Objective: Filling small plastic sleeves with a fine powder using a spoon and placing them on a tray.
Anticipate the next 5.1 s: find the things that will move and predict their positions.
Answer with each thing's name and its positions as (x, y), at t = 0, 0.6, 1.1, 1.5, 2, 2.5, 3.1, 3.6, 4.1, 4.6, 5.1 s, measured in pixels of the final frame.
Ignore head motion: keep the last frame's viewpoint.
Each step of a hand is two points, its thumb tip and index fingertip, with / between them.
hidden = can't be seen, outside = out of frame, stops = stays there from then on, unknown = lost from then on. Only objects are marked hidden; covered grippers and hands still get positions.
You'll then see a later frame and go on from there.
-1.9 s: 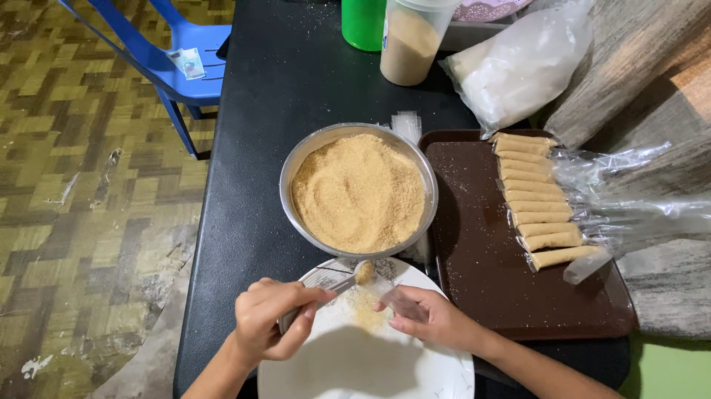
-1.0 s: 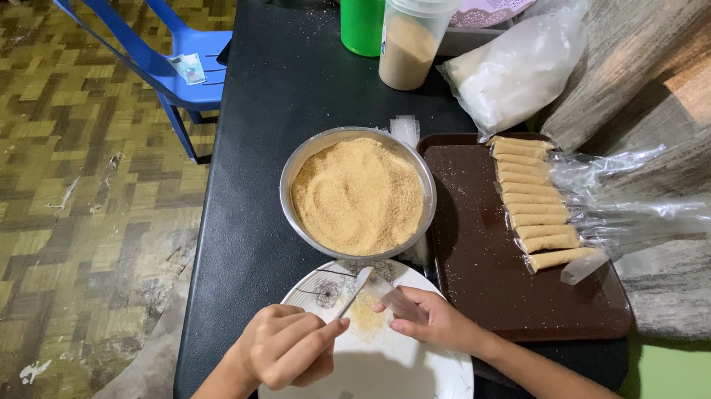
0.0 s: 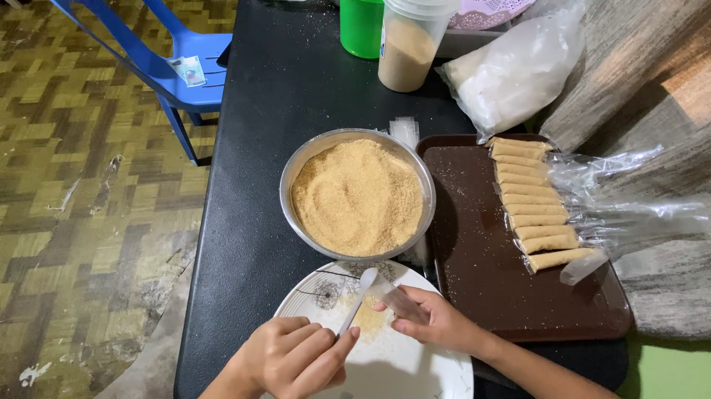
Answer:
small gray measuring spoon: (350, 314) (355, 316) (300, 231) (322, 249) (319, 244) (322, 266) (334, 288) (337, 295) (346, 304) (356, 309) (359, 312)
left hand: (343, 361)/(353, 328) (352, 371)/(359, 333) (296, 244)/(301, 234) (310, 251)/(326, 248) (298, 238)/(319, 241) (292, 257)/(312, 269) (307, 294)/(325, 300) (313, 311)/(331, 309) (325, 338)/(341, 324) (341, 356)/(348, 335) (347, 359)/(353, 338)

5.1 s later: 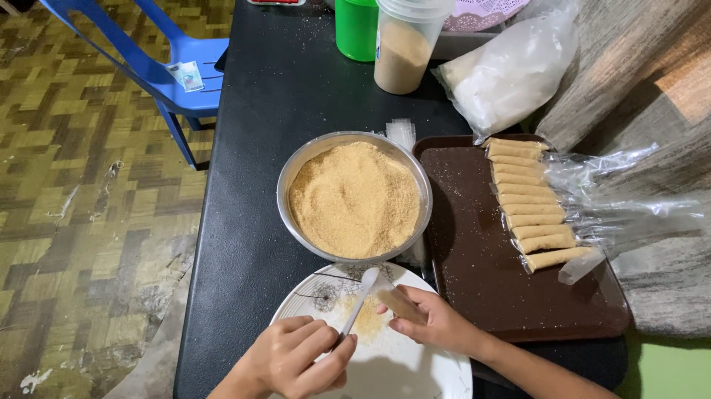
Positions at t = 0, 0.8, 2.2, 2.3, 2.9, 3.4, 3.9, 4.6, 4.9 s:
small gray measuring spoon: (353, 314) (307, 232) (311, 257) (313, 265) (324, 286) (333, 294) (339, 307) (349, 312) (351, 314)
left hand: (341, 361)/(348, 340) (301, 252)/(306, 239) (285, 252)/(308, 252) (284, 259)/(306, 260) (294, 290)/(318, 293) (305, 312)/(325, 309) (311, 335)/(339, 324) (331, 349)/(344, 336) (340, 357)/(346, 337)

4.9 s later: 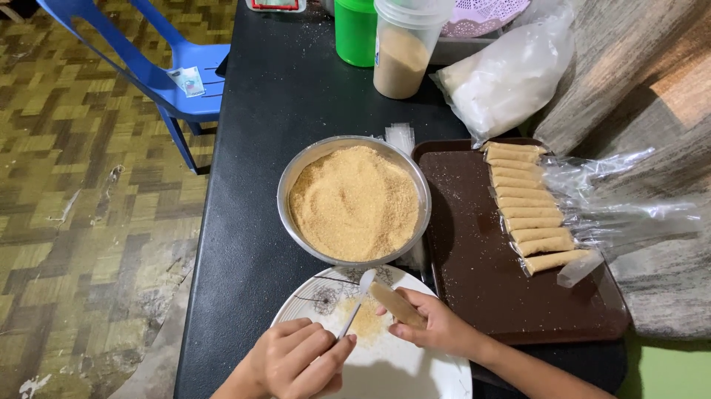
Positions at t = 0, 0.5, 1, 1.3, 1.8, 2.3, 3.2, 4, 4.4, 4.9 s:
small gray measuring spoon: (351, 315) (352, 317) (349, 308) (312, 257) (303, 237) (320, 245) (321, 257) (319, 255) (321, 270) (332, 284)
small clear plastic sleeve: (402, 309) (403, 309) (403, 309) (422, 309) (410, 313) (403, 322) (404, 318) (404, 316) stops
left hand: (339, 357)/(346, 337) (346, 367)/(346, 342) (335, 370)/(341, 334) (297, 279)/(309, 270) (296, 261)/(306, 246) (311, 266)/(321, 253) (305, 251)/(327, 253) (291, 253)/(311, 256) (289, 265)/(313, 273) (299, 290)/(322, 294)
right hand: (389, 327)/(379, 314) (390, 328)/(379, 311) (391, 329)/(379, 302) (409, 330)/(403, 317) (394, 330)/(386, 318) (387, 337)/(376, 325) (388, 335)/(377, 322) (390, 330)/(377, 314) stops

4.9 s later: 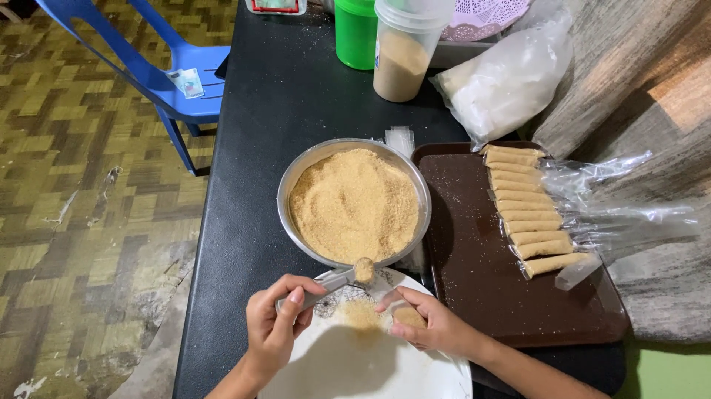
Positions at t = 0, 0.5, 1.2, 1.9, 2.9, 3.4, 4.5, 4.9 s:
small gray measuring spoon: (330, 285) (335, 293) (337, 301) (342, 309) (352, 316) (354, 318) (304, 242) (317, 238)
small clear plastic sleeve: (404, 314) (405, 313) (403, 310) (402, 308) (401, 308) (403, 309) (420, 322) (413, 327)
left hand: (298, 290)/(321, 295) (304, 307)/(325, 306) (315, 323)/(331, 318) (322, 338)/(341, 328) (345, 366)/(347, 340) (348, 364)/(346, 347) (296, 262)/(306, 252) (311, 254)/(316, 249)
right hand: (389, 330)/(379, 313) (389, 330)/(379, 313) (389, 330)/(379, 311) (389, 328)/(376, 308) (391, 329)/(377, 310) (389, 329)/(376, 311) (409, 340)/(398, 311) (408, 349)/(386, 308)

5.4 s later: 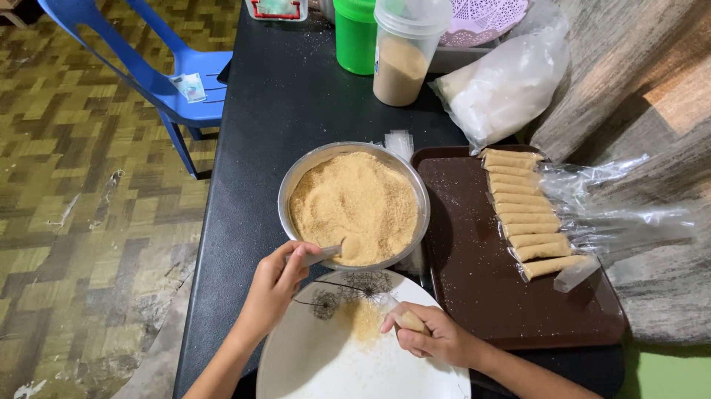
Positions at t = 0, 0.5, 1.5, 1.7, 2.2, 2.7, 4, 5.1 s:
small gray measuring spoon: (320, 255) (312, 251) (327, 292) (332, 296) (339, 305) (345, 311) (362, 318) (311, 248)
small clear plastic sleeve: (408, 319) (407, 316) (405, 314) (405, 312) (405, 311) (403, 310) (403, 310) (439, 310)
left hand: (302, 249)/(322, 257) (290, 243)/(310, 250) (301, 302)/(317, 310) (305, 308)/(320, 317) (318, 329)/(333, 330) (328, 338)/(339, 339) (352, 364)/(348, 358) (303, 272)/(312, 264)
right hand: (401, 334)/(384, 333) (393, 334)/(391, 331) (390, 327)/(385, 324) (390, 327)/(386, 324) (390, 328)/(384, 321) (390, 327)/(385, 321) (396, 329)/(387, 320) (424, 329)/(429, 328)

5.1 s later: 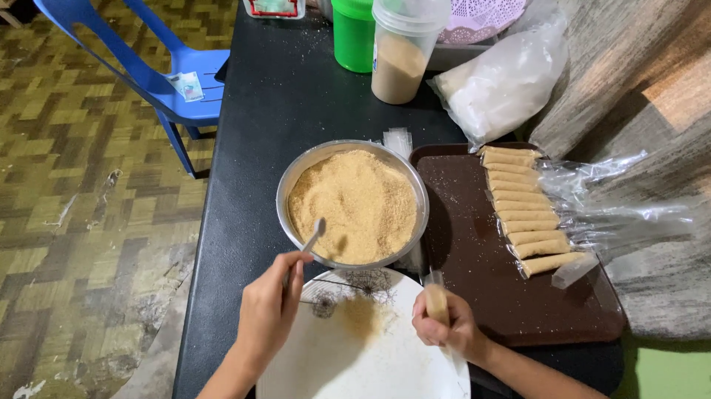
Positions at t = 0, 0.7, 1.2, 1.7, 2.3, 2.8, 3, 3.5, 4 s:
small gray measuring spoon: (308, 246) (319, 243) (304, 256) (337, 302) (352, 317) (359, 322) (365, 322) (366, 321) (362, 326)
small clear plastic sleeve: (437, 307) (415, 317) (407, 314) stops
left hand: (300, 270)/(309, 262) (308, 249)/(319, 249) (274, 256)/(292, 266) (305, 316)/(324, 323) (333, 347)/(347, 349) (345, 367)/(350, 355) (356, 368)/(355, 357) (354, 371)/(354, 360) (353, 366)/(348, 368)
right hand: (422, 327)/(427, 325) (404, 336)/(398, 333) (394, 326)/(384, 322) stops

